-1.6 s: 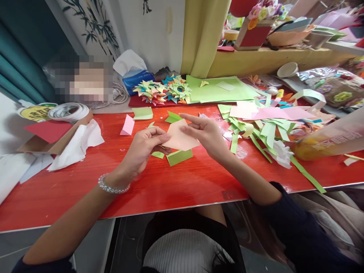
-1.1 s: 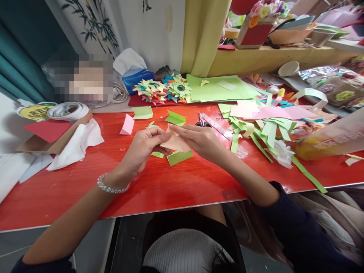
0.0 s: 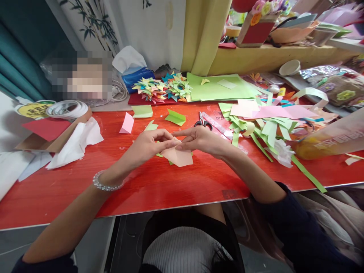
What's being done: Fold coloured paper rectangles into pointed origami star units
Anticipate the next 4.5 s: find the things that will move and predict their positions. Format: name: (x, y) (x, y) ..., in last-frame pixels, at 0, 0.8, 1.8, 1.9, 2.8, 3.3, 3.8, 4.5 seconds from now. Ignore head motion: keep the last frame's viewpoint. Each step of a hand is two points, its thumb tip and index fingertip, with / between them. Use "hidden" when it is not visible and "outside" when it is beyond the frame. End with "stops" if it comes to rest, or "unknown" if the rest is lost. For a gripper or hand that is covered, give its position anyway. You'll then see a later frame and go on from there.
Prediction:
peach origami paper: (179, 154) (177, 131) (176, 141) (176, 141) (175, 143) (177, 152) (177, 142) (174, 137)
left hand: (179, 143)/(174, 147) (176, 136)/(170, 136) (168, 133)/(175, 130) (167, 134)/(175, 132) (172, 133)/(171, 133) (176, 142)/(171, 146) (174, 137)/(168, 143) (173, 133)/(172, 132)
right hand: (176, 149)/(168, 139) (174, 138)/(178, 143) (180, 127)/(174, 130) (178, 127)/(174, 134) (177, 129)/(176, 137) (176, 139)/(178, 144) (176, 133)/(176, 137) (174, 137)/(176, 140)

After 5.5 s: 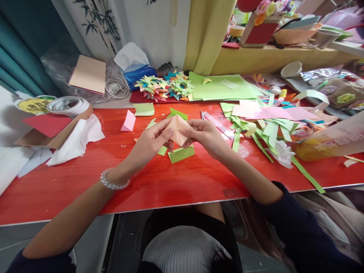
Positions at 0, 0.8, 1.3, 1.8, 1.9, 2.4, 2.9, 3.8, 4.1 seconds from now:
peach origami paper: (177, 130) (178, 136) (176, 142) (176, 135) (175, 133) (175, 137) (177, 129) (178, 132) (178, 134)
left hand: (177, 130)/(179, 118) (169, 132)/(179, 132) (177, 135)/(181, 129) (175, 133)/(175, 124) (172, 130)/(175, 126) (174, 131)/(171, 128) (171, 131)/(177, 126) (176, 132)/(177, 132) (177, 134)/(174, 134)
right hand: (179, 130)/(178, 133) (183, 128)/(179, 131) (171, 147)/(172, 152) (180, 128)/(180, 133) (179, 130)/(178, 135) (176, 134)/(176, 139) (185, 126)/(181, 122) (179, 128)/(176, 133) (178, 128)/(175, 135)

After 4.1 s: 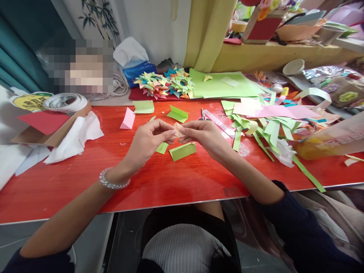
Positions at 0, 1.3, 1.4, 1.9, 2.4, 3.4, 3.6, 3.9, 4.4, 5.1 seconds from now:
peach origami paper: (178, 132) (177, 132) (177, 132) (177, 133) (179, 131) (177, 136) (178, 130) (178, 138) (172, 134) (175, 140)
left hand: (177, 132)/(174, 132) (175, 129)/(175, 128) (175, 129)/(175, 127) (174, 129)/(173, 127) (175, 130)/(178, 130) (180, 138)/(174, 140) (181, 135)/(175, 138) (178, 130)/(174, 131) (177, 128)/(172, 139) (177, 136)/(186, 130)
right hand: (179, 126)/(176, 133) (178, 131)/(176, 134) (177, 131)/(176, 134) (176, 133)/(178, 135) (180, 130)/(180, 132) (178, 134)/(179, 133) (180, 128)/(180, 131) (174, 133)/(181, 141) (171, 141)/(181, 154) (175, 137)/(173, 148)

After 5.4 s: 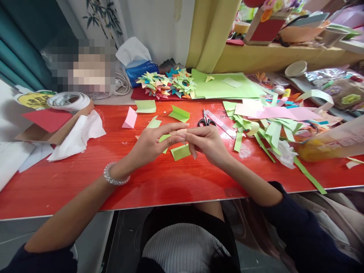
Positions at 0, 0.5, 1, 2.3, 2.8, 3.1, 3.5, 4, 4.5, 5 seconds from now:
peach origami paper: (181, 134) (179, 126) (178, 131) (177, 132) (176, 138) (179, 136) (174, 135) (164, 124) (145, 111) (130, 136)
left hand: (182, 140)/(187, 127) (176, 126)/(174, 124) (179, 129)/(174, 132) (178, 130)/(169, 139) (176, 125)/(175, 130) (181, 130)/(176, 134) (178, 130)/(172, 138) (165, 119)/(162, 127) (147, 107)/(149, 112) (131, 132)/(134, 131)
right hand: (180, 134)/(173, 139) (181, 131)/(179, 130) (175, 136)/(177, 146) (176, 135)/(180, 146) (170, 146)/(174, 156) (172, 143)/(177, 155) (172, 143)/(166, 147) (179, 128)/(177, 137) (197, 116)/(197, 123) (192, 125)/(190, 130)

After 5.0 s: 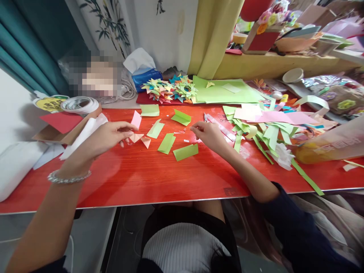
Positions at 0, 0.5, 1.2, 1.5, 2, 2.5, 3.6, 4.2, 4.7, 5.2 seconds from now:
peach origami paper: (135, 137) (118, 135) stops
pale green origami paper: (155, 129) (156, 128) (187, 130) (190, 135) (188, 140) (187, 144) (182, 143) (180, 146) (179, 147) (180, 151)
left hand: (137, 133)/(139, 133) (154, 123)/(154, 125) (179, 126)/(180, 119) (181, 127)/(180, 117) (175, 138)/(186, 131) (174, 141)/(186, 136) (180, 136)/(176, 140) (180, 139)/(176, 143) (180, 141)/(175, 146) (181, 143)/(179, 148)
right hand: (193, 128)/(191, 133) (193, 127)/(191, 130) (188, 127)/(187, 135) (190, 125)/(187, 128) (188, 125)/(187, 136) (185, 130)/(187, 140) (188, 133)/(179, 129) (182, 141)/(177, 139) (179, 144)/(180, 146) (178, 148)/(185, 151)

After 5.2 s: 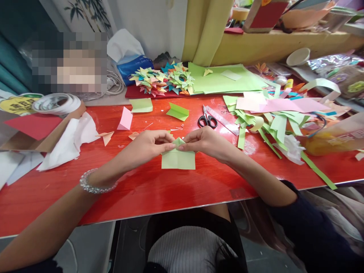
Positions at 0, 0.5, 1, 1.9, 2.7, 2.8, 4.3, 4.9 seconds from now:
pale green origami paper: (179, 155) (172, 148) (182, 129) (185, 144) (181, 150) (181, 151) (171, 129) (179, 136)
left hand: (179, 144)/(177, 149) (170, 129)/(166, 134) (171, 130)/(165, 134) (178, 135)/(179, 141) (176, 137)/(176, 145) (176, 138)/(176, 146) (162, 121)/(161, 125) (176, 133)/(170, 133)
right hand: (177, 150)/(185, 153) (175, 151)/(189, 155) (187, 123)/(182, 130) (184, 130)/(177, 129) (179, 143)/(173, 137) (179, 146)/(172, 141) (187, 126)/(186, 134) (178, 143)/(177, 145)

